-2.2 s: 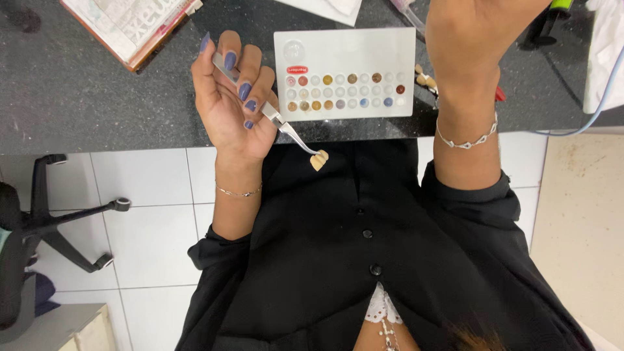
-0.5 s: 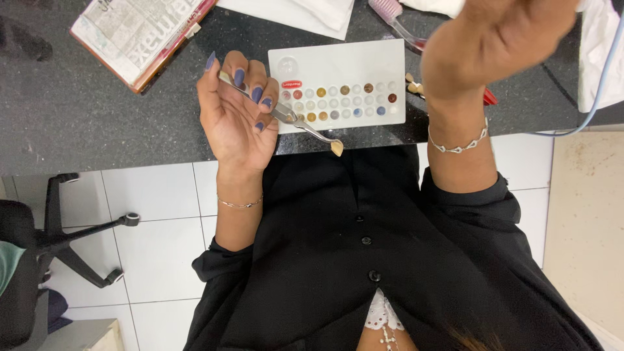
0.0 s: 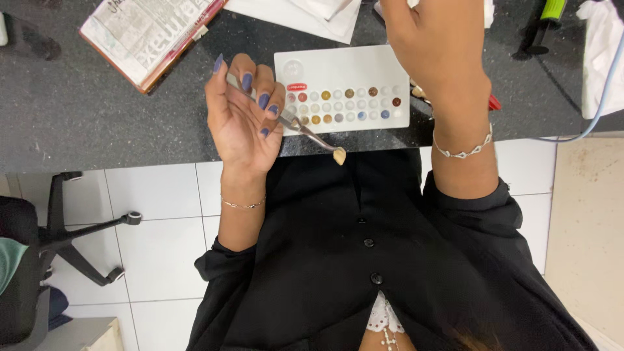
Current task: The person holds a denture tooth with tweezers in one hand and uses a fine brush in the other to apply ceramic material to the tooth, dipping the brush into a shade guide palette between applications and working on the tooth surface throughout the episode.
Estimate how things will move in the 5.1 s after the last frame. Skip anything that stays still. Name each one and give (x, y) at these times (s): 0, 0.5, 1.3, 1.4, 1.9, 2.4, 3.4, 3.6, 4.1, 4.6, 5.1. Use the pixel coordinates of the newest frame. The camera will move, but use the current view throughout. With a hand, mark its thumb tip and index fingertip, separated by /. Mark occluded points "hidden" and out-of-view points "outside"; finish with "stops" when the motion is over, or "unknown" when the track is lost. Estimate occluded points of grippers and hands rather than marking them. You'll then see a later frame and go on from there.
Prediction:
metal tweezers: (287, 118) (288, 123) (285, 126) (286, 123) (281, 119) (268, 125) (264, 124) stops
ivory denture tooth piece: (339, 156) (337, 166) (334, 171) (336, 167) (330, 160) (319, 159) (315, 158) stops
fine white-handled brush: (340, 9) hidden hidden hidden hidden (428, 154) stops
left hand: (216, 63)/(242, 90) (220, 66)/(244, 94) (213, 71)/(242, 96) (212, 72)/(242, 97) (205, 68)/(237, 104) (187, 72)/(222, 115) (194, 65)/(218, 111) stops

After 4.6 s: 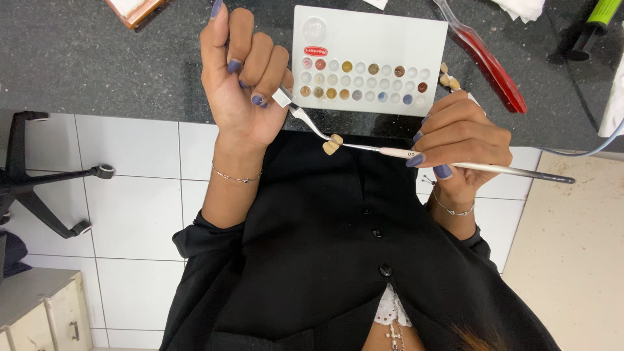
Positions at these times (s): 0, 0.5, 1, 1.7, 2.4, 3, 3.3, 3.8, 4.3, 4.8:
fine white-handled brush: (458, 163) (463, 163) (483, 159) (531, 146) (529, 143) (479, 165) (466, 166) stops
right hand: (432, 167)/(422, 157) (433, 167)/(425, 156) (466, 154)/(457, 147) (523, 139)/(493, 130) (517, 137)/(490, 128) (453, 179)/(443, 156) (430, 177)/(424, 157) stops

